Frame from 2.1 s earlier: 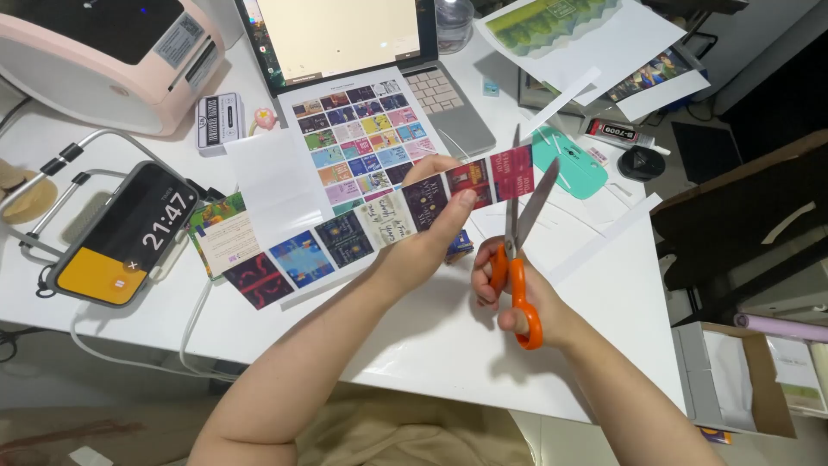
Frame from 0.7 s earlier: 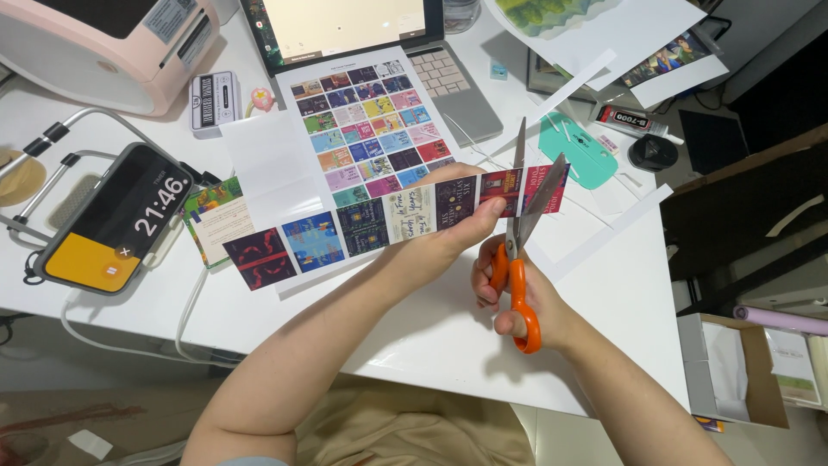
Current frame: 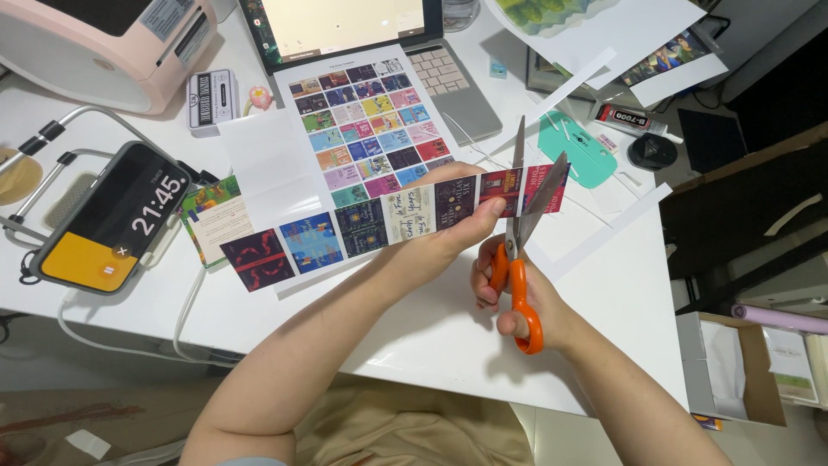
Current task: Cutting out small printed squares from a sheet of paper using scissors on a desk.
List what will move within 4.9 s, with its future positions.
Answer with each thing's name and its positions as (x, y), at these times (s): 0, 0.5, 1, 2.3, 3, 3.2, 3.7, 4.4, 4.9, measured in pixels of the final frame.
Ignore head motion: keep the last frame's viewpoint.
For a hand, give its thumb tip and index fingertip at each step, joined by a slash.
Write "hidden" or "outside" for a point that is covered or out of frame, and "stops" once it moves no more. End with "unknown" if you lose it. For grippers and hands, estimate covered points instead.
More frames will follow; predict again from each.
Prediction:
left hand: (502, 197)/(497, 188) (504, 200)/(501, 193) (501, 198)/(499, 189) (492, 193)/(487, 191) (496, 199)/(492, 198) (500, 200)/(493, 198) (502, 205)/(496, 201) (502, 212)/(496, 208) (506, 213)/(500, 209)
right hand: (503, 336)/(481, 267) (502, 335)/(482, 269) (497, 323)/(484, 271) (482, 309)/(482, 269) (478, 304)/(481, 270) (477, 303)/(481, 271) (472, 300)/(480, 270) stops

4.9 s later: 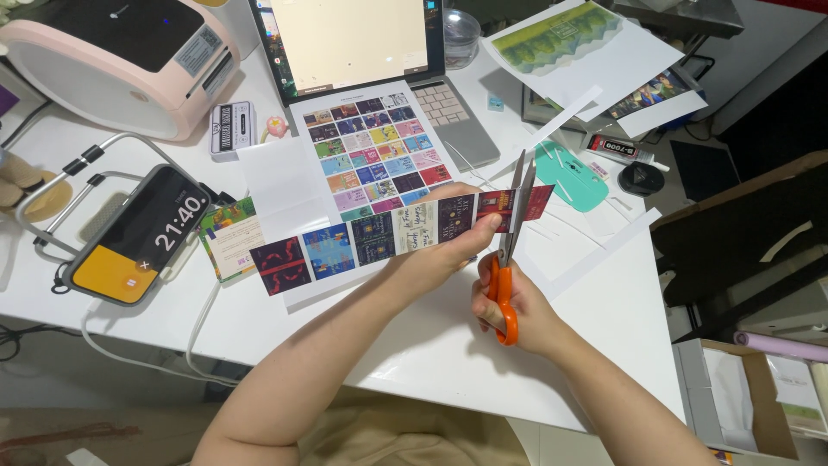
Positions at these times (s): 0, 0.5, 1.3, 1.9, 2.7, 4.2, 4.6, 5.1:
paper strip of printed squares: (413, 228) (392, 233) stops
right hand: (469, 308)/(480, 285) (468, 303)/(482, 286) (483, 331)/(478, 289) (478, 332)/(479, 288) (471, 323)/(478, 290) (465, 314)/(476, 289) stops

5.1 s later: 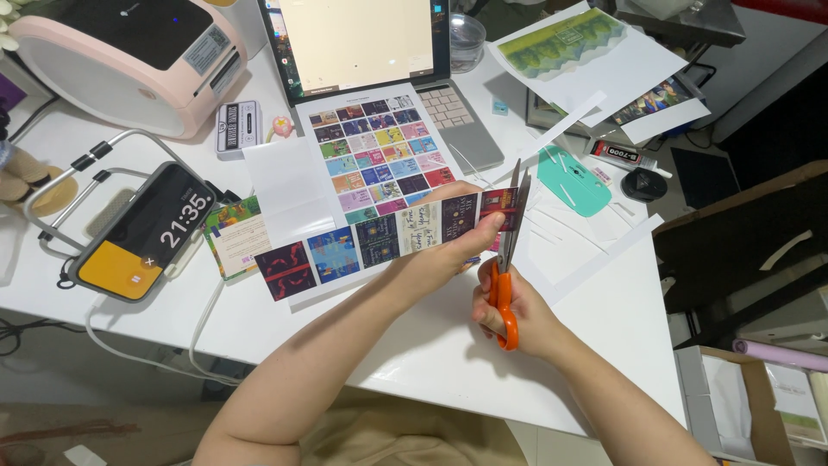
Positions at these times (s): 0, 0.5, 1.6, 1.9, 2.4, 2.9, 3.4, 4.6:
orange-handled scissors: (505, 264) (504, 265) (567, 254) (603, 248) (540, 253) (512, 263) stops
paper strip of printed squares: (397, 234) (395, 236) (413, 237) (433, 239) (425, 213) (436, 222) stops
left hand: (505, 219)/(499, 215) (510, 226)/(506, 216) (514, 237)/(508, 229) (533, 253)/(513, 242) (490, 205)/(483, 200) (499, 218)/(498, 209) (502, 219)/(501, 213) (495, 219)/(496, 210)
right hand: (469, 316)/(481, 292) (469, 315)/(481, 291) (509, 277)/(528, 256) (534, 250)/(558, 247) (501, 303)/(501, 258) (484, 327)/(477, 280) (490, 333)/(473, 282) (486, 323)/(485, 285)

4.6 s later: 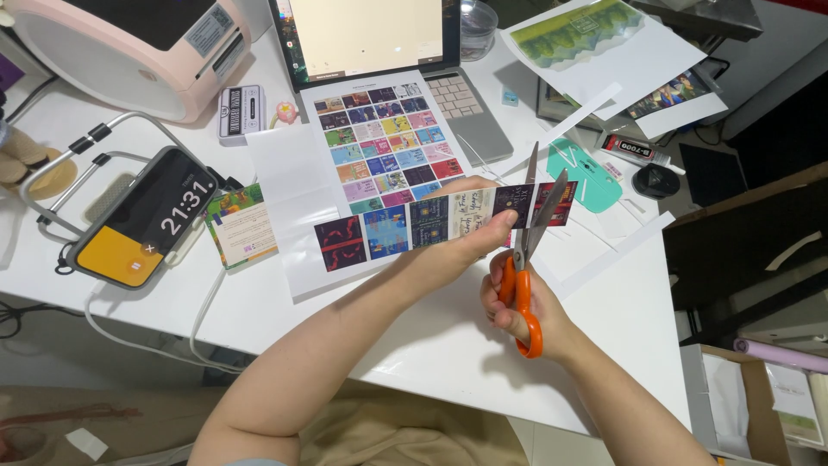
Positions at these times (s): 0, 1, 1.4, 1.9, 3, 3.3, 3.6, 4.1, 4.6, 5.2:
paper strip of printed squares: (448, 219) (448, 218) (448, 218) (449, 218) (427, 215) (422, 214) (426, 218) stops
left hand: (511, 214)/(512, 205) (510, 215)/(513, 208) (514, 221)/(514, 212) (514, 222)/(515, 216) (526, 216)/(512, 226) (520, 215)/(511, 217) (516, 216)/(510, 210) stops
right hand: (496, 321)/(494, 282) (488, 316)/(494, 285) (484, 313)/(493, 285) (482, 308)/(493, 282) (494, 312)/(492, 285) (499, 325)/(492, 286) (499, 327)/(493, 288) stops

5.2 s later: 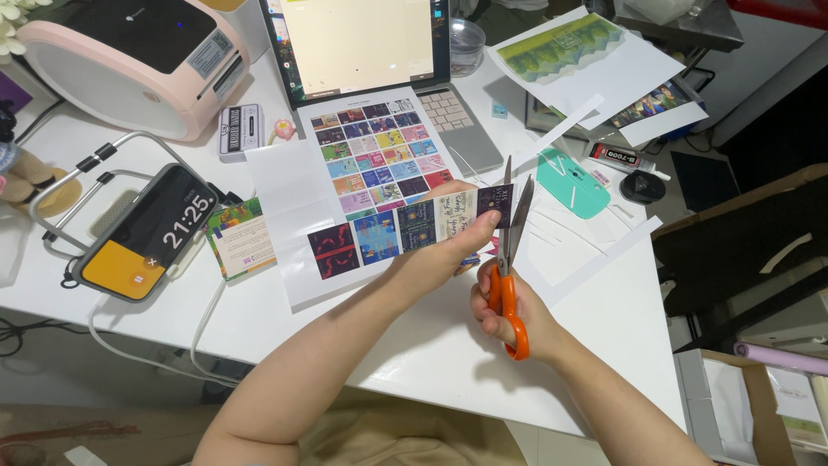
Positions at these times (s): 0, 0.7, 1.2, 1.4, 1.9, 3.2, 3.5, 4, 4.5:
orange-handled scissors: (505, 265) (505, 265) (504, 265) (504, 265) (503, 265) (503, 262) (503, 262) (578, 243) (621, 237)
paper strip of printed squares: (417, 225) (416, 226) (416, 227) (417, 226) (416, 227) (418, 226) (418, 227) (448, 231) (476, 213)
left hand: (497, 218)/(493, 210) (498, 223)/(495, 215) (499, 224)/(493, 216) (497, 221)/(491, 215) (498, 221)/(493, 213) (502, 223)/(495, 214) (504, 223)/(496, 214) (520, 237)/(504, 229) (523, 220)/(484, 259)
right hand: (482, 329)/(484, 293) (474, 324)/(483, 294) (472, 322)/(482, 293) (471, 320)/(481, 293) (467, 318)/(480, 293) (467, 309)/(483, 291) (467, 306)/(482, 290) (518, 260)/(532, 243) (558, 240)/(576, 230)

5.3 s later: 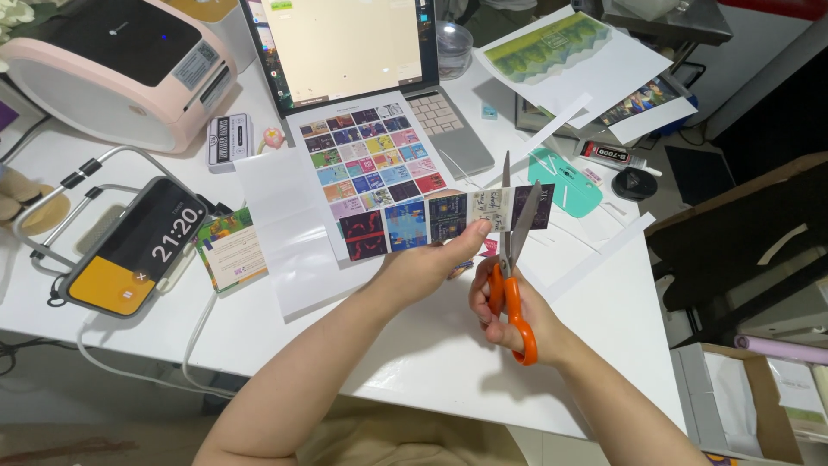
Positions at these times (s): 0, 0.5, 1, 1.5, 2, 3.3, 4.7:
left hand: (485, 231)/(452, 226) (483, 236)/(452, 226) (482, 237)/(453, 224) (483, 238)/(454, 221) (481, 238)/(454, 219) (481, 236)/(457, 210) (482, 236)/(463, 205)
right hand: (484, 340)/(476, 286) (494, 344)/(479, 287) (495, 344)/(478, 287) (495, 346)/(477, 289) (488, 345)/(478, 288) (475, 331)/(480, 292) (468, 320)/(480, 294)

